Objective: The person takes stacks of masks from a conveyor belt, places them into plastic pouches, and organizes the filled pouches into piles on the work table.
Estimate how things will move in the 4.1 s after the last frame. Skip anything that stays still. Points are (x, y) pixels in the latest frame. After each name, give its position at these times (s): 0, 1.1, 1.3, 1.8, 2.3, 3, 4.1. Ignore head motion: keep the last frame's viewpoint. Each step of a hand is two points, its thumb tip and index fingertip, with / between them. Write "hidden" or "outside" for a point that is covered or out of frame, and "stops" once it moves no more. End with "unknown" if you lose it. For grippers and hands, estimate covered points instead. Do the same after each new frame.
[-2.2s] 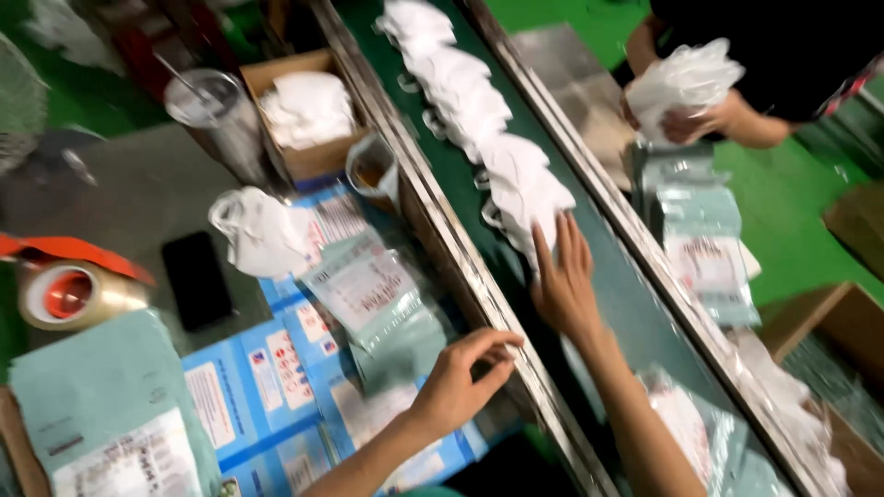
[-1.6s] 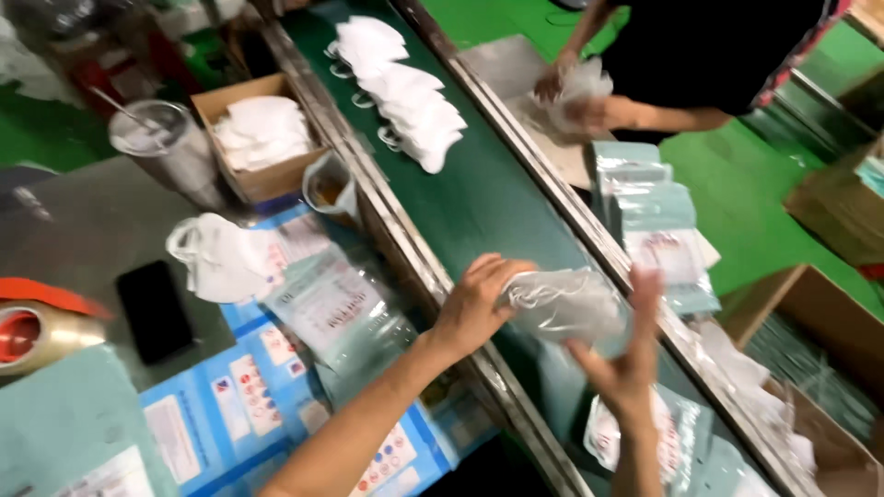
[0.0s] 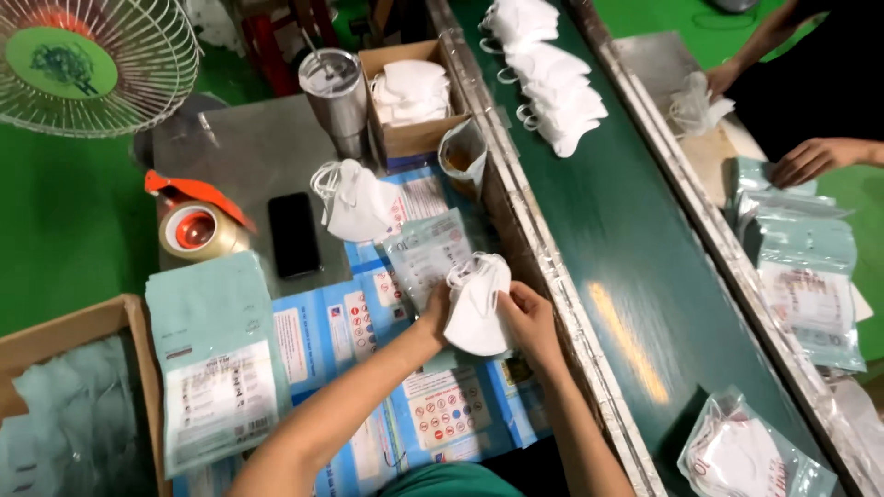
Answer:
stack of white masks: (477, 305) (513, 313) (494, 299) (494, 296) (555, 342) (593, 406) (795, 484)
stack of white masks: (557, 94) (557, 94) (557, 94) (557, 94) (557, 94) (557, 94) (572, 214)
teal and clear plastic pouch: (431, 260) (505, 256) (487, 242) (499, 298) (578, 335) (627, 394) (786, 468)
left hand: (461, 277)/(483, 277) (510, 321)/(497, 297) (491, 311)/(484, 293) (525, 407)/(526, 396) (555, 330)/(559, 321) (620, 351)/(618, 351) (558, 247)/(561, 195)
right hand: (499, 295)/(494, 291) (539, 304)/(583, 279) (536, 332)/(535, 316) (548, 335)/(545, 319) (607, 367)/(617, 351) (681, 385)/(680, 389) (599, 243)/(591, 217)

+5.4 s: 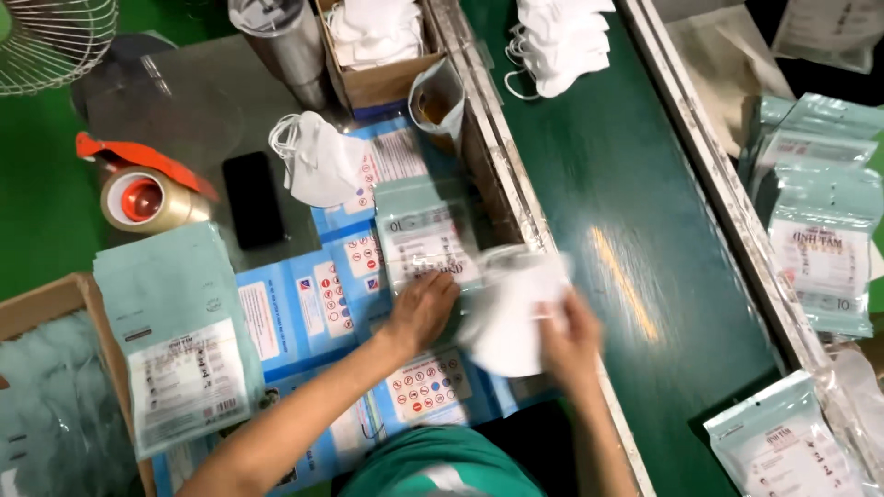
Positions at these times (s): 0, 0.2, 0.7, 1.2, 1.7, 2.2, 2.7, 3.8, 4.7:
stack of white masks: (514, 315) (465, 315) (471, 316) (466, 306) (477, 290) (523, 334) (518, 400) (564, 327) (564, 327)
stack of white masks: (319, 160) (319, 160) (319, 160) (319, 160) (319, 160) (319, 160) (319, 160) (319, 160) (277, 184)
teal and clear plastic pouch: (428, 248) (423, 246) (456, 241) (446, 288) (479, 294) (525, 333) (522, 380) (573, 320) (573, 320)
teal and clear plastic pouch: hidden hidden hidden hidden (436, 259) (436, 259) (436, 259) (382, 271) (387, 292)
left hand: (438, 300)/(447, 291) (436, 294)/(440, 284) (471, 346)/(463, 331) (477, 324)/(474, 309) (503, 411)/(505, 409) (496, 354)/(498, 337) (489, 343)/(483, 353) (401, 302)/(380, 279) (386, 306)/(366, 295)
right hand: (546, 306)/(546, 293) (485, 304)/(493, 287) (505, 312)/(510, 291) (514, 315)/(535, 291) (531, 333)/(533, 316) (561, 354)/(577, 338) (584, 351)/(578, 337) (417, 277)/(418, 272) (308, 184)/(307, 139)

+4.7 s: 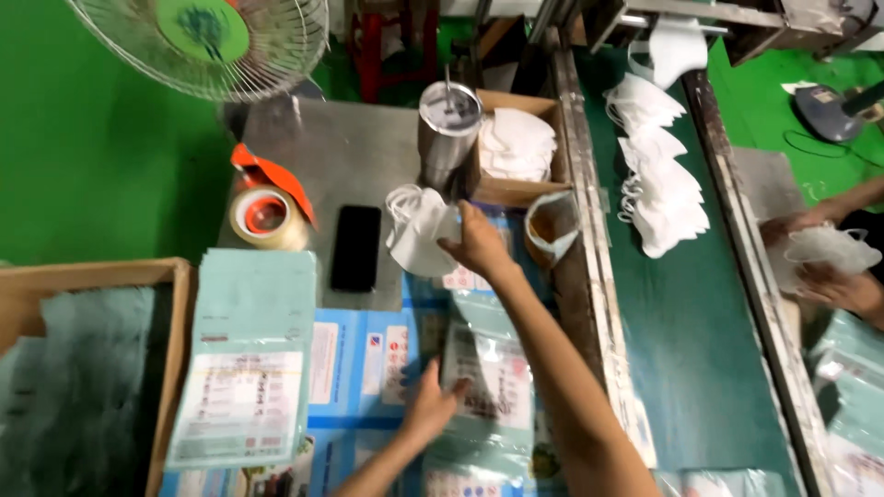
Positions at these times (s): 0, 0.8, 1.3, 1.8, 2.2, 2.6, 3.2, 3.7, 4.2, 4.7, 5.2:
stack of white masks: (423, 232) (404, 397) (565, 401) (518, 453) (541, 427) (530, 400) (519, 419) (544, 471) (538, 487) outside outside
stack of white masks: hidden hidden hidden (767, 347) (767, 347) (767, 347) (767, 347) (767, 347) (767, 347) (767, 347) (724, 392)
teal and clear plastic pouch: (490, 376) (500, 374) (502, 381) (519, 373) (534, 394) (511, 338) (513, 414) (565, 457) (557, 477) outside outside
left hand: (466, 382)/(447, 362) (411, 416)/(376, 349) (482, 438)/(485, 417) (515, 430)/(528, 417) (561, 469)/(559, 465) (537, 411)/(527, 382) (565, 489)/(579, 473) (548, 424)/(553, 429) (598, 459)/(593, 453) (622, 462)/(637, 445) (674, 380)/(721, 351)
right hand: (444, 241)/(461, 204) (403, 409)/(417, 336) (592, 422)/(579, 421) (554, 454)/(559, 447) (591, 446)/(604, 433) (580, 430)/(587, 408) (594, 463)/(594, 438) (668, 479)/(681, 463) (644, 493)/(639, 485) (706, 478)/(758, 421) (689, 389)/(702, 370)

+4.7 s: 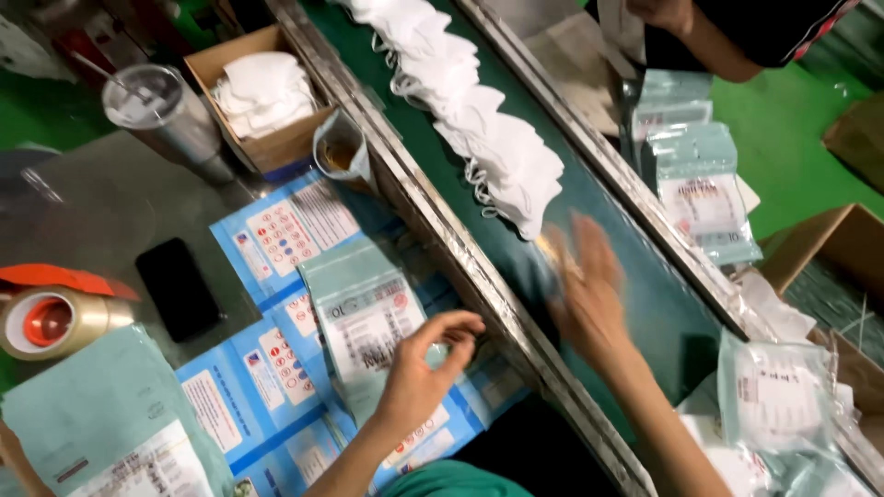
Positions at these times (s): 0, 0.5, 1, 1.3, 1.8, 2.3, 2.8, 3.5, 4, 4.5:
stack of white masks: (506, 163) (498, 234) (611, 300) (592, 292) (532, 322) (412, 388) (419, 368) (407, 374) (385, 365) (407, 309)
teal and clear plastic pouch: (369, 327) (369, 327) (369, 327) (369, 327) (375, 319) (367, 303) (370, 296) (364, 314) (367, 298) (406, 284)
left hand: (464, 343)/(470, 320) (483, 240)/(494, 193) (561, 332)/(564, 247) (544, 317)/(556, 266) (398, 380)/(402, 364) (397, 369)/(404, 347) (394, 380)/(400, 347) (381, 349)/(382, 331) (381, 360)/(370, 345) (448, 383)/(448, 376)
right hand: (556, 298)/(558, 230) (507, 236)/(505, 214) (555, 330)/(607, 281) (559, 328)/(605, 278) (561, 318)/(560, 294) (438, 369)/(431, 353) (450, 346)/(439, 332) (432, 354)/(429, 354) (428, 343)/(433, 322) (451, 350)/(441, 341)

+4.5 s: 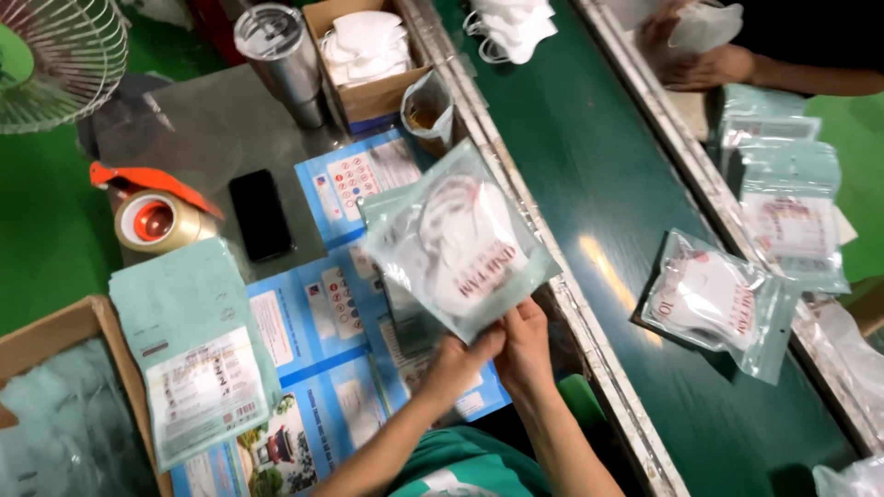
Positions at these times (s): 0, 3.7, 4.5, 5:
stack of white masks: hidden (546, 138) (634, 300) (628, 316)
left hand: (490, 336)/(490, 332) (453, 367)/(440, 345) (600, 330)/(616, 250) (605, 350)/(606, 255)
right hand: (498, 302)/(489, 294) (556, 221)/(546, 136) (610, 341)/(708, 282) (600, 339)/(691, 286)

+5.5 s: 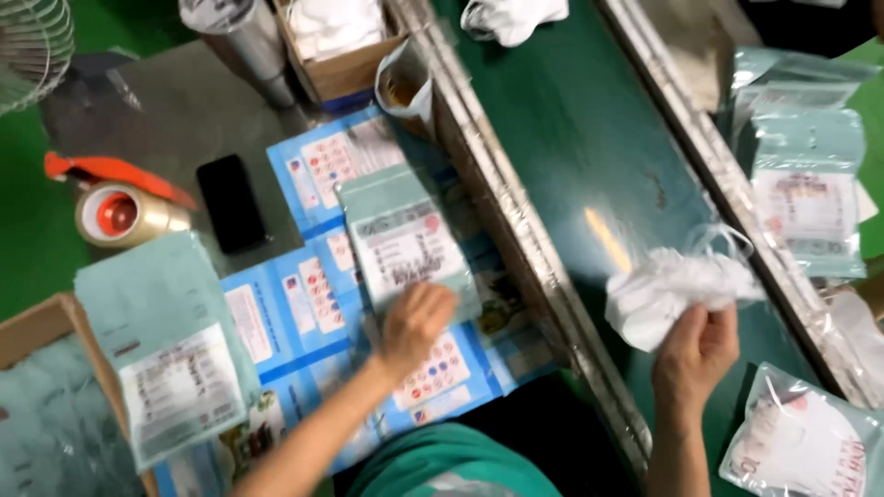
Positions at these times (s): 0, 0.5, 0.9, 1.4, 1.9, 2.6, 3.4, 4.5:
stack of white masks: (677, 293) (459, 301) (464, 292) (483, 311) (476, 312) (490, 277) (486, 253) (544, 381)
teal and clear plastic pouch: (410, 251) (412, 240) (445, 217) (447, 233) (484, 228) (476, 239) (482, 250) (547, 360)
left hand: (451, 302)/(458, 290) (427, 285)/(432, 278) (456, 306)/(441, 289) (470, 330)/(477, 296) (458, 260)/(461, 228) (480, 295)/(475, 277) (515, 318)/(509, 297) (471, 347)/(461, 358)
right hand: (687, 299)/(680, 281) (475, 288)/(473, 278) (489, 286)/(496, 269) (511, 284)/(516, 271) (492, 296)/(511, 299) (516, 296)/(528, 274) (529, 312)/(522, 304) (624, 336)/(622, 335)

